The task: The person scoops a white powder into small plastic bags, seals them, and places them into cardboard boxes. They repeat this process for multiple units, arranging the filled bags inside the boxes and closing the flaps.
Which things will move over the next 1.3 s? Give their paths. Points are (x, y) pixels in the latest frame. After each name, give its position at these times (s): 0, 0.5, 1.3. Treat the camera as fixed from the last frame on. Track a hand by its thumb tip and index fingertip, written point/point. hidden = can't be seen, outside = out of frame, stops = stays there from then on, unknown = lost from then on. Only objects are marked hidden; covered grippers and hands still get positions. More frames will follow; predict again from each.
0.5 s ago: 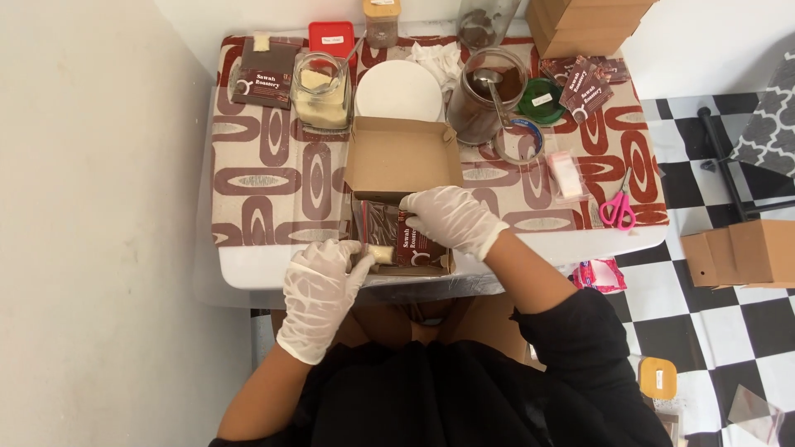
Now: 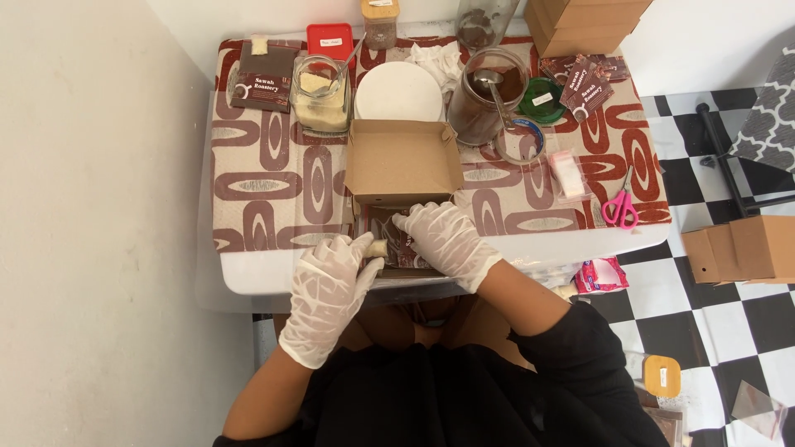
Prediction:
brown cardboard box with hinged lid: (402, 215) (403, 212) (401, 238)
left hand: (380, 261)/(367, 235) (359, 169)/(336, 170) (354, 247)/(326, 197)
right hand: (417, 244)/(398, 218) (453, 166)/(452, 155) (458, 237)/(451, 200)

